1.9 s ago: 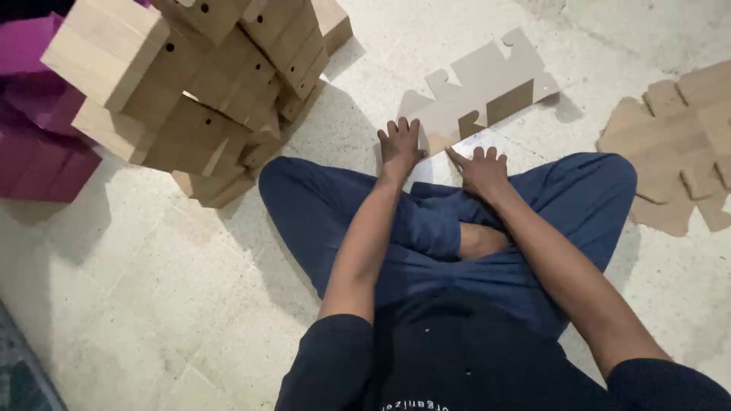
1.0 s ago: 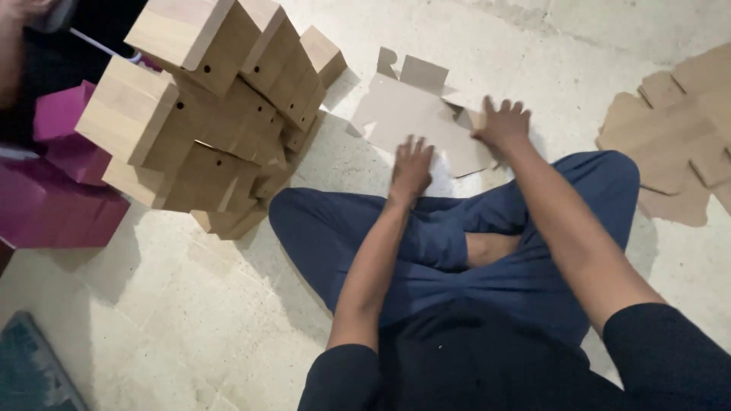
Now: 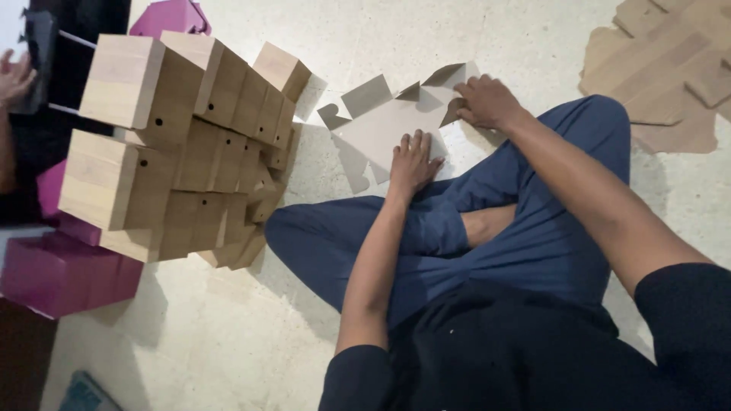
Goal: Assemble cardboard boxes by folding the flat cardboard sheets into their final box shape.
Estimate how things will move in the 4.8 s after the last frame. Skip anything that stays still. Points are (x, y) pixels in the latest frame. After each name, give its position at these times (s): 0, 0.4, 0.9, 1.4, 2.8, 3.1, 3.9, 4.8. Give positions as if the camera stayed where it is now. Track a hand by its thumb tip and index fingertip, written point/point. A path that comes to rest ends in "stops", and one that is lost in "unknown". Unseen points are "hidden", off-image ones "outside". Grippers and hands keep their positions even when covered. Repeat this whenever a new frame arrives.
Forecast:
wood-patterned cardboard box sheet: (397, 126) (403, 122) (405, 122) (402, 121) (400, 120) (400, 117) (403, 120) (405, 112)
left hand: (442, 160)/(428, 134) (470, 146)/(451, 124) (461, 143)/(446, 123) (452, 147)/(436, 128) (381, 168)/(386, 143) (380, 165)/(385, 142) (394, 177)/(399, 134) (404, 169)/(411, 137)
right hand: (455, 111)/(460, 91) (457, 120)/(477, 112) (472, 108)/(487, 101) (483, 103)/(487, 104) (427, 163)/(397, 139) (430, 160)/(406, 145) (430, 129)/(422, 105) (437, 167)/(429, 153)

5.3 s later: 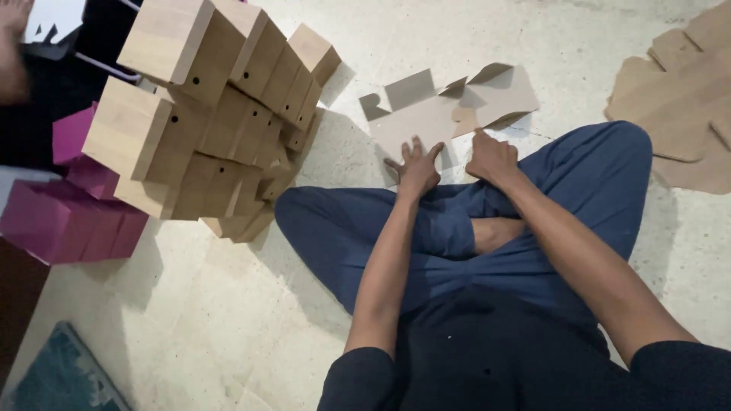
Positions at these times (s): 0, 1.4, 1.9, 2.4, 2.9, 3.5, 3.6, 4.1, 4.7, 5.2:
wood-patterned cardboard box sheet: (448, 114) (467, 100) (468, 99) (462, 94) (435, 84) (446, 82) (442, 79) (438, 85) (440, 82) (444, 79)
right hand: (473, 163)/(478, 134) (455, 159)/(451, 140) (471, 163)/(464, 136) (473, 153)/(472, 125) (470, 157)/(486, 144) (473, 148)/(494, 128) (471, 151)/(494, 135) (456, 159)/(455, 152) (466, 168)/(464, 160) (469, 185)/(467, 169)

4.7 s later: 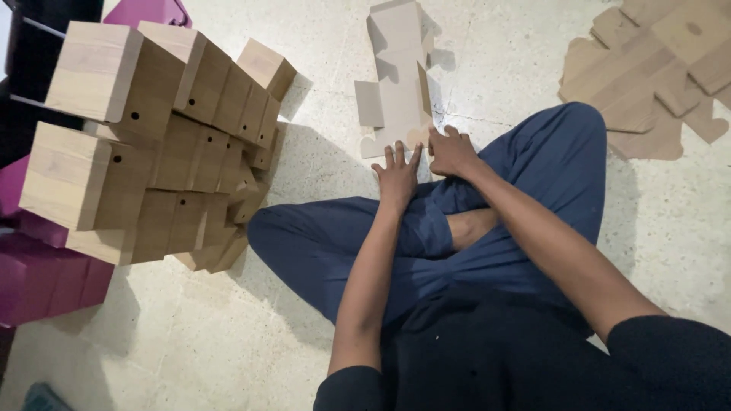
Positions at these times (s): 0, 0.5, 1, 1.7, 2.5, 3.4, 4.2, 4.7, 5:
wood-patterned cardboard box sheet: (400, 82) (403, 79) (420, 97) (404, 95) (405, 117) (392, 127) stops
left hand: (409, 169)/(420, 146) (408, 167)/(419, 144) (409, 161)/(415, 169) (403, 154)/(409, 142) (405, 145)/(410, 137) (423, 136)/(420, 136) (417, 135)/(413, 136) (423, 139)/(418, 137) (430, 139)/(423, 133)
right hand: (437, 164)/(434, 156) (442, 180)/(438, 164) (373, 136)/(407, 104) (424, 117)/(423, 102) (474, 157)/(453, 117) (469, 134)/(448, 120) (451, 116)/(452, 112) (438, 124)/(446, 122) (437, 126)/(449, 127)

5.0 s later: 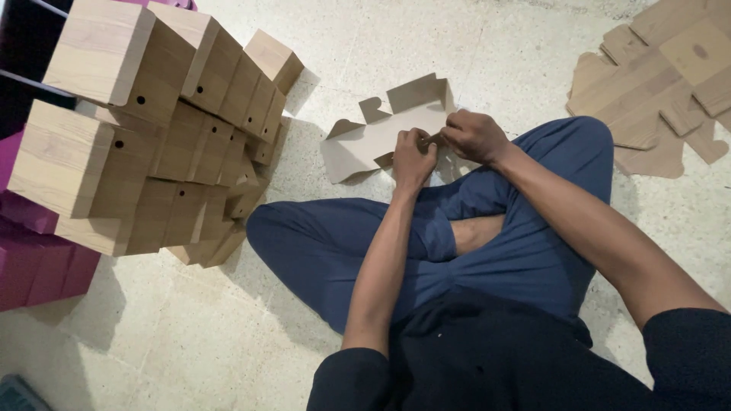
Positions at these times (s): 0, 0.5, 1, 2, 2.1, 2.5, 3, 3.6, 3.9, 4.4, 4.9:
wood-patterned cardboard box sheet: (391, 131) (404, 133) (431, 55) (455, 129) (456, 130) (459, 127) (461, 124) (462, 124) (462, 117) (419, 121) (426, 130)
left hand: (433, 146)/(427, 139) (445, 139)/(441, 121) (369, 148)/(353, 117) (391, 165)/(405, 151) (385, 165)/(404, 151) (384, 164)/(393, 160) (395, 158)/(399, 153) (408, 155)/(411, 152) (419, 150)/(416, 147) (394, 161)/(410, 124) (401, 155)/(400, 153)
right hand: (442, 133)/(454, 135) (443, 119)/(454, 119) (448, 28)/(435, 18) (432, 188)/(429, 170) (429, 185)/(428, 170) (433, 156)/(428, 155) (429, 150)/(425, 153) (430, 150)/(426, 145) (434, 149)/(435, 153) (459, 116)/(450, 120) (456, 163)/(459, 150)

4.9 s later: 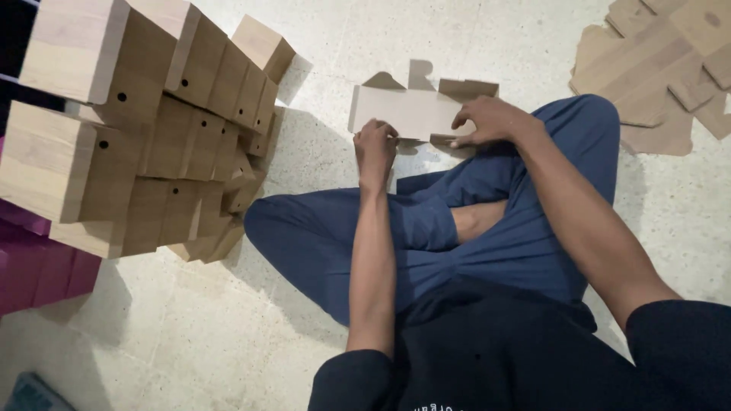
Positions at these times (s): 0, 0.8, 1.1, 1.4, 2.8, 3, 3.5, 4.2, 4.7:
wood-patterned cardboard box sheet: (423, 111) (410, 113) (406, 114) (400, 111) (400, 110) (401, 110) (402, 108) (407, 105) (402, 83)
left hand: (398, 138)/(397, 136) (414, 142)/(413, 138) (421, 139)/(417, 137) (414, 132)/(409, 133) (418, 132)/(416, 128) (417, 131)/(415, 128) (422, 134)/(421, 129) (436, 137)/(441, 130) (394, 133)/(390, 110)
right hand: (454, 144)/(458, 130) (451, 142)/(453, 135) (451, 143)/(446, 138) (453, 143)/(442, 134) (446, 125)/(444, 124) (448, 126)/(444, 123) (449, 132)/(441, 128) (466, 72)/(472, 54) (437, 117)/(448, 122)

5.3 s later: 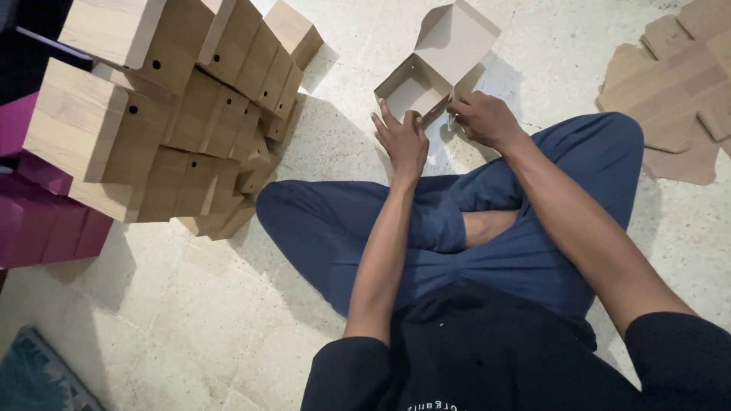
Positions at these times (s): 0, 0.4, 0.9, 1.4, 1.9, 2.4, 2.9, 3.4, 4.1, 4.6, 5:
wood-patterned cardboard box sheet: (434, 71) (454, 74) (461, 86) (453, 79) (433, 118) (425, 96) (430, 96) (413, 100) (420, 97) (406, 98) (407, 97)
left hand: (418, 123)/(418, 120) (421, 115)/(426, 115) (421, 111)/(422, 113) (410, 111)/(395, 99) (425, 117)/(420, 103) (424, 100)/(389, 96) (446, 94)/(399, 100) (428, 119)/(399, 114) (434, 117)/(407, 111) (420, 119)/(419, 120) (427, 119)/(426, 116)
right hand: (457, 118)/(457, 111) (449, 110)/(451, 110) (443, 117)/(437, 112) (468, 110)/(474, 101) (465, 127)/(463, 119) (470, 99)/(478, 65) (447, 115)/(459, 97) (436, 136)/(440, 115) (451, 119)/(446, 108) (434, 126)/(434, 111) (446, 119)/(444, 110)

